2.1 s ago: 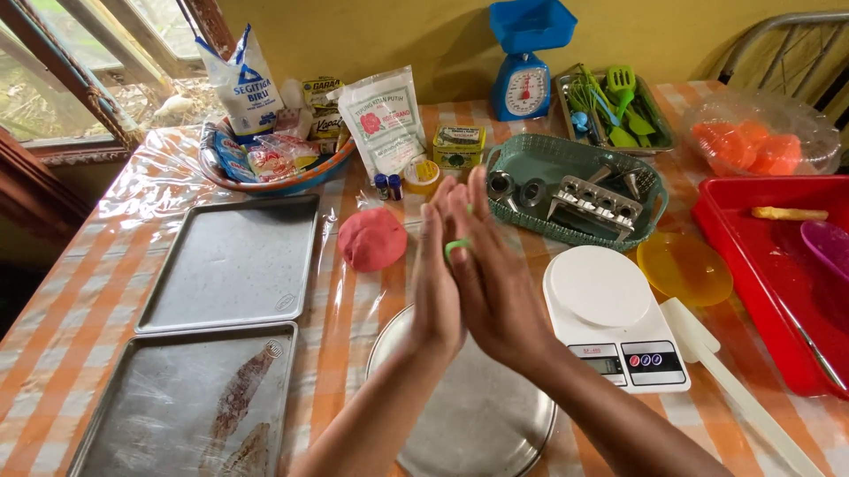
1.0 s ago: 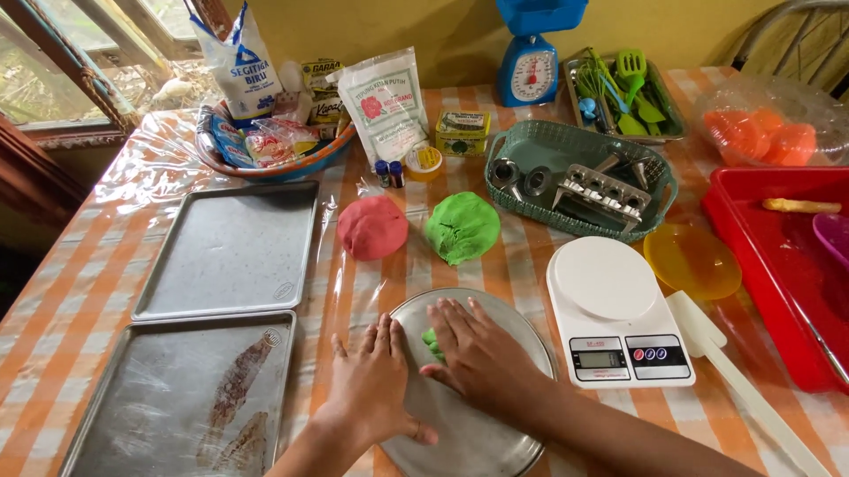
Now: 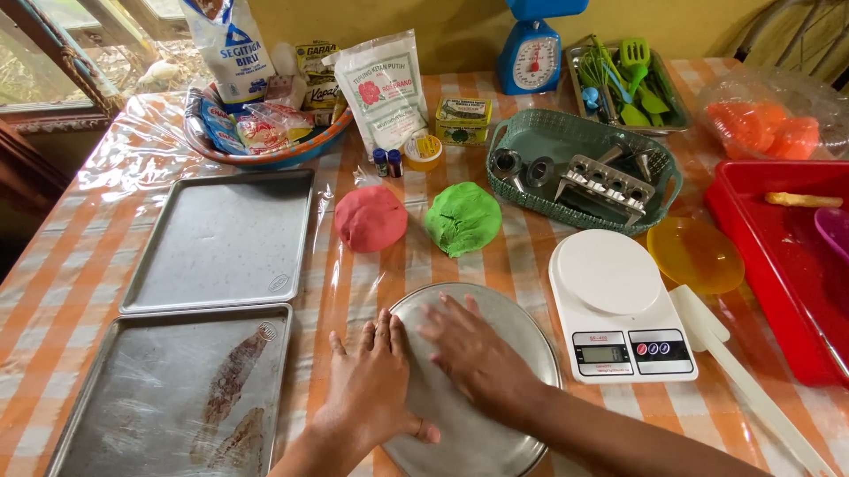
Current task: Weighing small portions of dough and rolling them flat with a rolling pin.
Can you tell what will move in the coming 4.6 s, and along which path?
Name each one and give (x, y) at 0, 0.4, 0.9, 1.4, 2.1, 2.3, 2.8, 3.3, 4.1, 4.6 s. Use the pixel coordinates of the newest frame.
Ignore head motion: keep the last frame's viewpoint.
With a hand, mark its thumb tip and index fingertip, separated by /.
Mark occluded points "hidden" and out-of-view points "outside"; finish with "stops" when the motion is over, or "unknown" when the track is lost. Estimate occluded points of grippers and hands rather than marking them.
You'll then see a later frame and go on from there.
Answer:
small green dough portion: (452, 337) (456, 337) (458, 329) (478, 349) (400, 298) (399, 303) (404, 304) (408, 306) (411, 307) (410, 299)
left hand: (441, 442)/(394, 317) (449, 435)/(393, 315) (447, 438)/(394, 315) (469, 357)/(479, 304) (431, 309)/(420, 296) (422, 317)/(414, 306) (421, 321)/(400, 328) (423, 321)/(401, 331) (423, 323)/(402, 332) (423, 312)/(412, 322)
right hand: (434, 359)/(417, 328) (438, 358)/(440, 308) (437, 353)/(421, 317) (480, 330)/(460, 274) (653, 221)/(664, 234) (571, 285)/(543, 286) (495, 444)/(473, 396) (439, 468)/(418, 431) (481, 476)/(511, 372) (471, 424)/(486, 325)

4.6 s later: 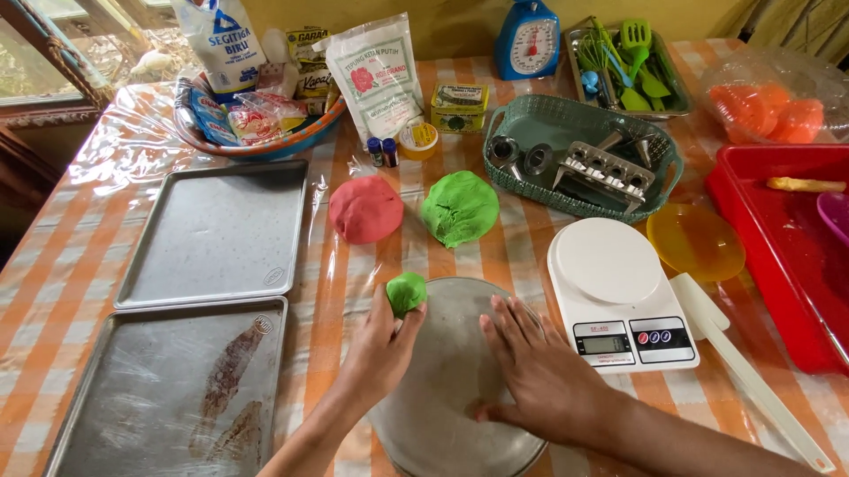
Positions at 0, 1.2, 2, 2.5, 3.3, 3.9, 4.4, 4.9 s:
small green dough portion: (406, 291) (438, 252) (419, 257) (431, 246) (453, 253) (455, 258) (488, 253) (470, 261)
round metal plate: (460, 379) (477, 359) stops
left hand: (419, 304)/(409, 314) (393, 185)/(412, 155) (368, 180)/(399, 147) (381, 173)/(395, 134) (407, 192)/(430, 153) (405, 195)/(421, 150) (424, 211)/(437, 175) (451, 225)/(464, 187)
right hand: (468, 415)/(483, 317) (442, 273)/(444, 210) (428, 297)/(425, 217) (451, 269)/(442, 201) (475, 259)/(453, 198) (470, 278)/(464, 198) (527, 215)/(482, 165) (490, 284)/(476, 184)

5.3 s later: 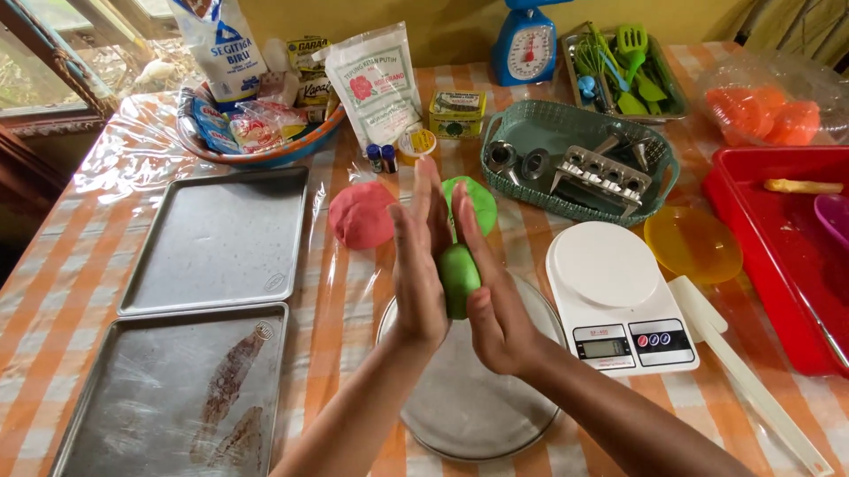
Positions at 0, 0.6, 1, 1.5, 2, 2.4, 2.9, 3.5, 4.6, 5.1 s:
small green dough portion: (458, 280) (487, 272) (465, 293) (484, 280) (506, 262) (501, 264) (481, 277) (490, 278) (486, 262) (463, 276)
left hand: (417, 217)/(435, 170) (463, 234)/(483, 185) (423, 216)/(443, 176) (442, 232)/(462, 187) (473, 245)/(490, 201) (457, 240)/(487, 195) (457, 214)/(497, 207) (429, 216)/(451, 181) (460, 238)/(477, 215) (449, 226)/(467, 198)
right hand: (487, 289)/(470, 189) (512, 259)/(475, 176) (484, 308)/(454, 215) (508, 265)/(473, 183) (549, 225)/(506, 146) (551, 222)/(497, 146) (500, 298)/(472, 189) (519, 241)/(480, 165) (516, 236)/(498, 157) (474, 292)/(444, 212)

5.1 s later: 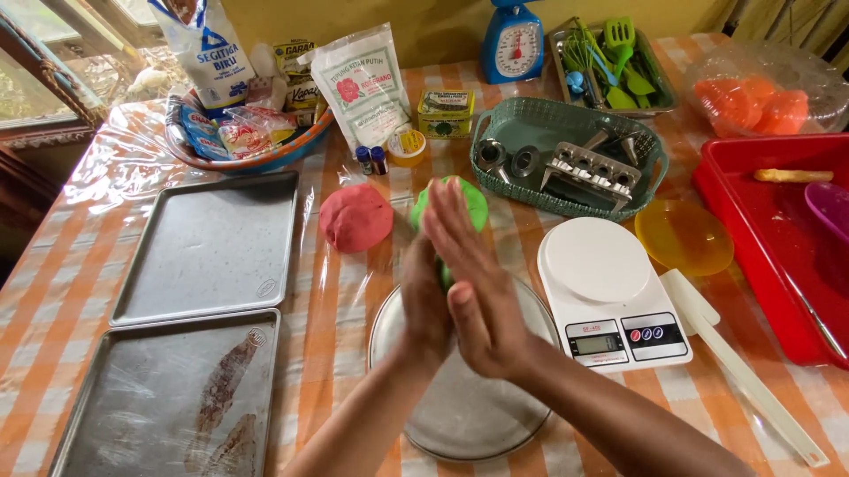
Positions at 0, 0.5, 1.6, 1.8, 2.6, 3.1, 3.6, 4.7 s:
small green dough portion: (446, 276) (442, 267) (445, 273) (445, 282) (436, 293) (451, 266) (458, 281) (437, 290)
left hand: (432, 225)/(450, 196) (407, 206)/(418, 178) (423, 209)/(459, 185) (426, 218)/(469, 199) (403, 198)/(449, 196) (406, 208)/(466, 190) (442, 208)/(484, 198) (406, 201)/(453, 193)
right hand: (454, 292)/(423, 212) (466, 249)/(434, 195) (463, 274)/(434, 198) (460, 303)/(428, 207) (447, 318)/(415, 224) (484, 257)/(443, 178) (478, 285)/(430, 188) (453, 322)/(422, 220)

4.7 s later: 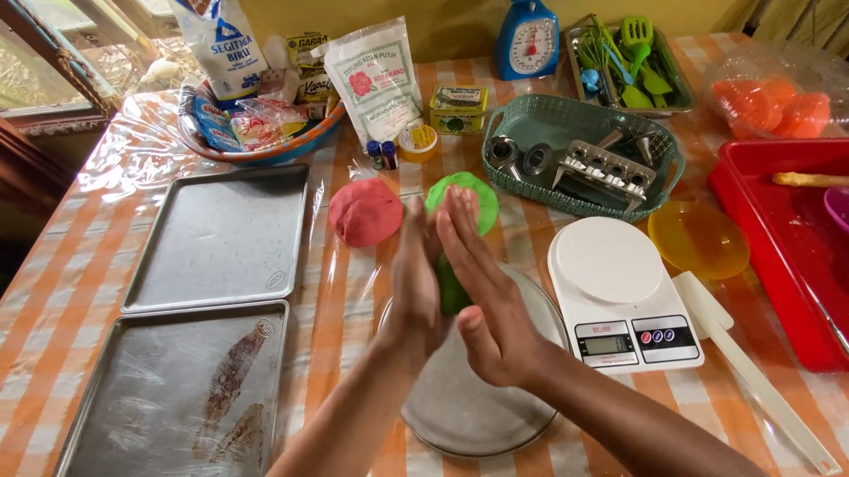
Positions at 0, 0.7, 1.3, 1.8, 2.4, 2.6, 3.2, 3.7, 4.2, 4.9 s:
small green dough portion: (451, 288) (458, 279) (463, 323) stops
steel rolling pin: (832, 330) (832, 330) (832, 330) (832, 330) (819, 306) (822, 309) (624, 219) (478, 284) (465, 319) (465, 322)
left hand: (422, 197)/(468, 190) (429, 209)/(449, 198) (408, 199)/(414, 182) (462, 280)/(448, 281) (475, 271)/(463, 279) (494, 282)/(483, 286) (568, 210)/(589, 160) (419, 293)/(411, 292) (433, 333)/(412, 322) (432, 336)/(415, 335)
right hand: (469, 320)/(439, 217) (473, 268)/(449, 195) (444, 339)/(469, 317) (483, 286)/(493, 262) (803, 292)/(792, 291) (794, 289)/(786, 284) (627, 256)/(632, 260) (518, 296)/(537, 286) (503, 310)/(527, 324) (503, 320)/(528, 333)

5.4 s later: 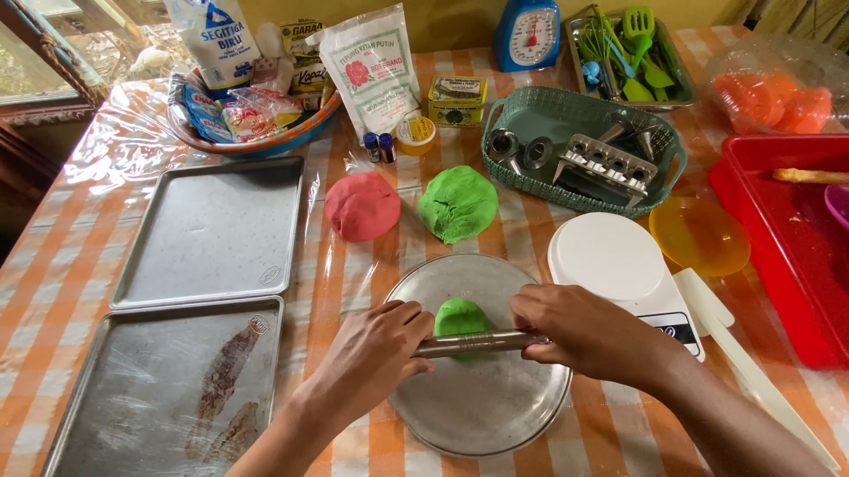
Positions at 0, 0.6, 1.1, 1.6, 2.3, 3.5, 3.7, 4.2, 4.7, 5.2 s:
steel rolling pin: (475, 342) (469, 323) (465, 314) (468, 318) (463, 308) (459, 309) (461, 316) (462, 323) stops
left hand: (430, 374)/(422, 341) (426, 327)/(419, 328) (419, 333)/(407, 325) (418, 336)/(415, 328) (412, 318)/(410, 318) (412, 326)/(409, 315) (420, 335)/(409, 323) (425, 344)/(408, 335) (422, 361)/(408, 336) (419, 360)/(410, 332)
right hand: (528, 358)/(533, 342) (517, 323)/(508, 325) (514, 318)/(506, 310) (514, 335)/(518, 317) (511, 314)/(502, 306) (512, 313)/(493, 292) (512, 323)/(495, 306) (510, 325)/(499, 314) (512, 346)/(511, 330) (513, 340)/(519, 324)

